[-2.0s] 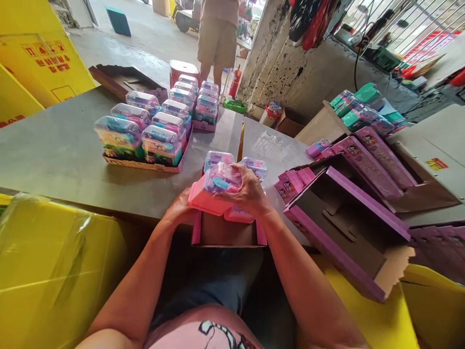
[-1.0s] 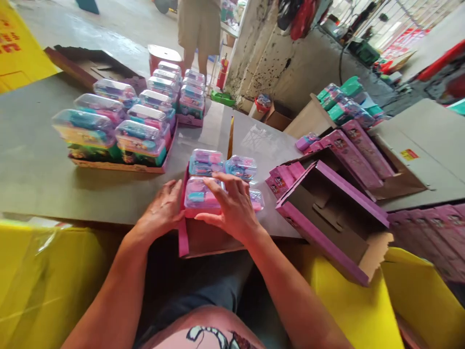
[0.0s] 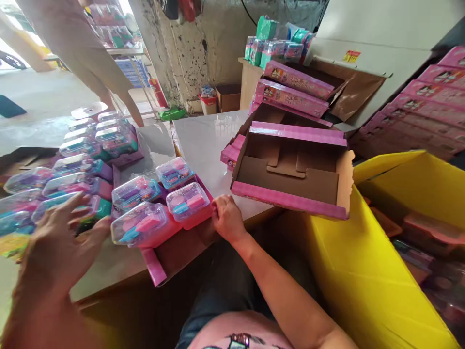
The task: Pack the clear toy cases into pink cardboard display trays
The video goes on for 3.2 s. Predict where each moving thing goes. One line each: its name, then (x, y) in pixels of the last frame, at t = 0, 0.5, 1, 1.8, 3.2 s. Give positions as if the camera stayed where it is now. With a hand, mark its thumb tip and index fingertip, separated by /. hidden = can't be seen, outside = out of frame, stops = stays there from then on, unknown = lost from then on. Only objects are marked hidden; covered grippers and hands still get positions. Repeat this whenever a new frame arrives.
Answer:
pink toy case with clear lid: (144, 226) (142, 222) (153, 216) (155, 220) (152, 217)
pink toy case with clear lid: (190, 206) (193, 198) (198, 194) (186, 202) (191, 195)
pink cardboard display tray: (178, 240) (184, 238) (187, 233) (182, 242) (187, 232)
left hand: (113, 215)/(96, 190) (199, 203)/(187, 174) (199, 204)/(199, 171) (167, 220)/(161, 188) (151, 255)/(152, 242)
right hand: (215, 210)/(211, 206) (218, 202)/(214, 204) (221, 200)/(215, 199) (177, 218)/(167, 189) (169, 243)/(162, 238)

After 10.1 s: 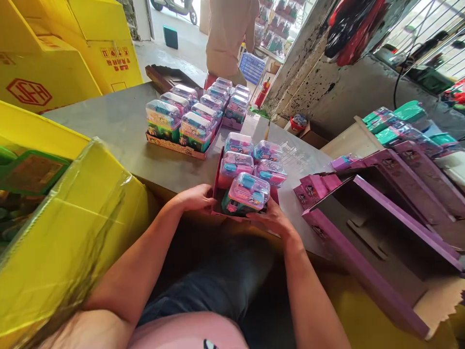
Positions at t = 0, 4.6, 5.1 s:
green toy case with clear lid: (246, 196) (234, 179) (234, 179)
green toy case with clear lid: hidden (333, 334) (303, 252)
right hand: (246, 214)/(253, 191) outside/(367, 318) (310, 277)/(319, 246)

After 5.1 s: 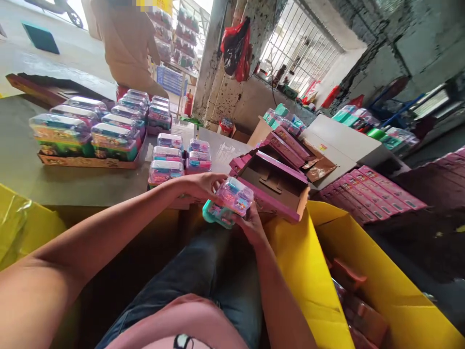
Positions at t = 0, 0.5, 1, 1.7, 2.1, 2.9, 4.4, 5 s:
green toy case with clear lid: (228, 203) (208, 178) (225, 204) (249, 216) (229, 183) (206, 177) (203, 177) (206, 182)
left hand: (222, 206)/(232, 185) (205, 181)/(213, 164) (211, 208)/(216, 191) (240, 229)/(239, 192) (220, 191)/(221, 163) (203, 174)/(207, 158) (190, 182)/(196, 165) (180, 181)/(183, 174)
right hand: (233, 213)/(238, 196) (208, 188)/(214, 175) (223, 218)/(238, 177) (255, 225)/(253, 210) unknown

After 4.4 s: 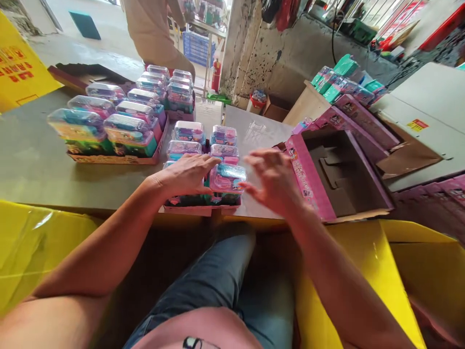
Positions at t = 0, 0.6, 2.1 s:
pink cardboard display tray: (203, 199) (203, 199) (204, 189)
left hand: (211, 189)/(219, 166) (199, 187)/(203, 178) (206, 148)/(203, 130)
right hand: (244, 183)/(247, 164) (216, 200)/(208, 197) (209, 142)/(219, 133)

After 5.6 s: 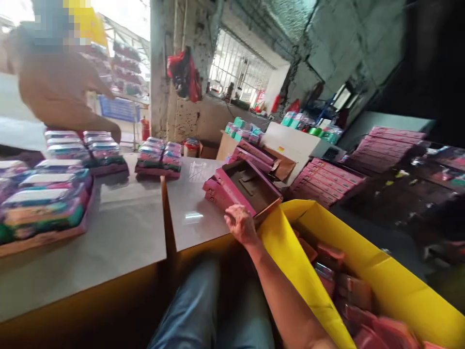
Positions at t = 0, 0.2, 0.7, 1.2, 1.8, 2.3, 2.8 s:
pink cardboard display tray: (248, 188) (250, 187) (215, 204) (164, 237) (162, 231) (195, 197) (185, 213)
right hand: (224, 218)/(225, 210) (237, 207)/(245, 192) (189, 243)/(192, 224) (196, 223)/(198, 225) (199, 228)/(199, 228) unknown

